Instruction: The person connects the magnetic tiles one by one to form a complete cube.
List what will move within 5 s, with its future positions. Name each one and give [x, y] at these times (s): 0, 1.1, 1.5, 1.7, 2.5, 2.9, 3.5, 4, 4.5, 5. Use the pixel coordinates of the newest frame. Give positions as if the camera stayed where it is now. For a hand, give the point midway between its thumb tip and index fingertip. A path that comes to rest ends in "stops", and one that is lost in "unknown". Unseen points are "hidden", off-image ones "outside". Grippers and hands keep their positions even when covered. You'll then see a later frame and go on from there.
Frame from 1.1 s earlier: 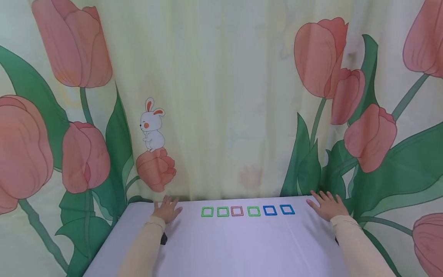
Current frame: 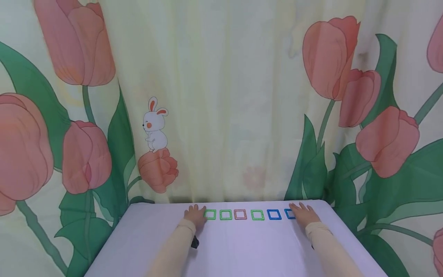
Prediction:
green square magnetic tile: [210, 215] [209, 228] [210, 240] [213, 246] [229, 260] [234, 262] stops
blue square magnetic tile: [291, 214] [290, 214] [292, 216] [292, 216] [292, 217] [292, 216] [288, 216] [286, 217] [274, 226] [256, 238]
left hand: [207, 214] [207, 230] [208, 243] [211, 248] [227, 263] [231, 265] stops
right hand: [298, 212] [297, 218] [297, 219] [297, 219] [298, 218] [298, 219] [293, 218] [289, 222] [277, 229] [257, 240]

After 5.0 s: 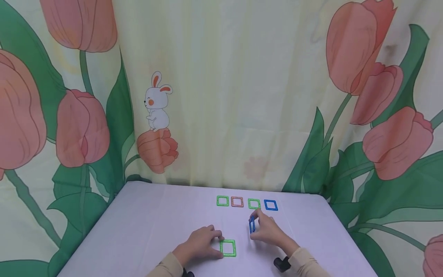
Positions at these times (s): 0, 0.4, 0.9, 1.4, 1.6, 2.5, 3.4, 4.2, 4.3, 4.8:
green square magnetic tile: [223, 201] [223, 201] [223, 201] [223, 201] [223, 201] [223, 201] [222, 199] [226, 208] [226, 210] [224, 217]
blue square magnetic tile: [252, 227] [241, 241] stops
left hand: [225, 251] [227, 251] [227, 252] [228, 249] [226, 242] [221, 208] [221, 199] [224, 206] [225, 208] [223, 215]
right hand: [253, 229] [241, 244] [240, 248] stops

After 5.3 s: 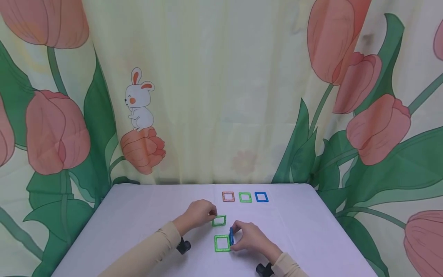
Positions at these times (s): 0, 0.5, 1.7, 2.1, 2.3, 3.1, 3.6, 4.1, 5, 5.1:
green square magnetic tile: [219, 221] [222, 228] [222, 230] [224, 230] [227, 231] [234, 232] stops
left hand: [218, 219] [220, 225] [222, 230] [222, 218] [220, 215] [223, 206] [228, 204] [225, 206] [223, 200] [223, 201]
right hand: [232, 242] [232, 242] [231, 233] [233, 234] [234, 238] [234, 242] stops

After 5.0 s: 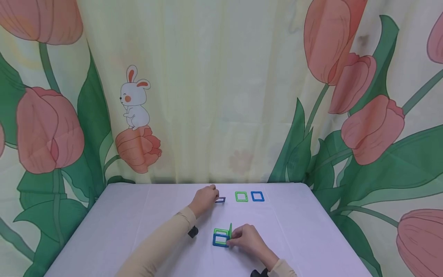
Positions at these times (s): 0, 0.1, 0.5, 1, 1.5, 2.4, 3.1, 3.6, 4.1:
red and purple square magnetic tile: [219, 199] [219, 201] [221, 205] [223, 207] [222, 209] [223, 214] [223, 219] [223, 223] [223, 225]
left hand: [219, 199] [219, 200] [220, 203] [222, 206] [223, 207] [224, 211] [224, 215] [224, 218] [224, 222]

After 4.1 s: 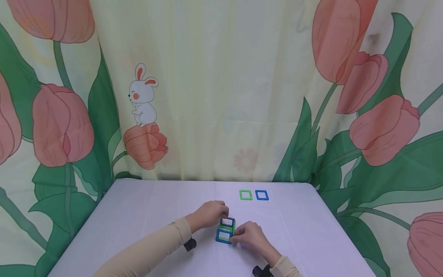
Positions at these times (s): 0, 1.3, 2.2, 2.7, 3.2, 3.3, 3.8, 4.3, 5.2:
green square magnetic tile: [233, 229] [233, 230] [225, 235] [221, 236] stops
red and purple square magnetic tile: [227, 222] [226, 221] [233, 226] [231, 232] stops
blue square magnetic tile: [224, 236] [225, 236] [219, 225] stops
left hand: [228, 220] [230, 249] [220, 236] [218, 234] stops
right hand: [233, 240] [238, 224] [235, 238] [230, 243] [230, 242] [230, 242] [238, 234] [266, 198] [270, 198]

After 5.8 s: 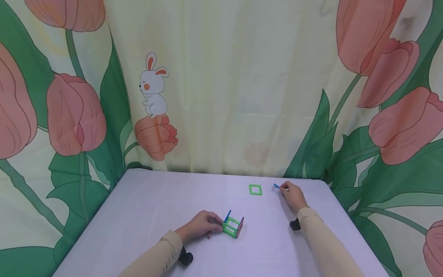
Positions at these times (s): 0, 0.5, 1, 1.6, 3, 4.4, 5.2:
blue square magnetic tile: [279, 187] [275, 188] [269, 190] [264, 192] [249, 201] [237, 213] [236, 216]
right hand: [284, 189] [280, 188] [273, 190] [269, 192] [253, 201] [241, 211] [240, 215]

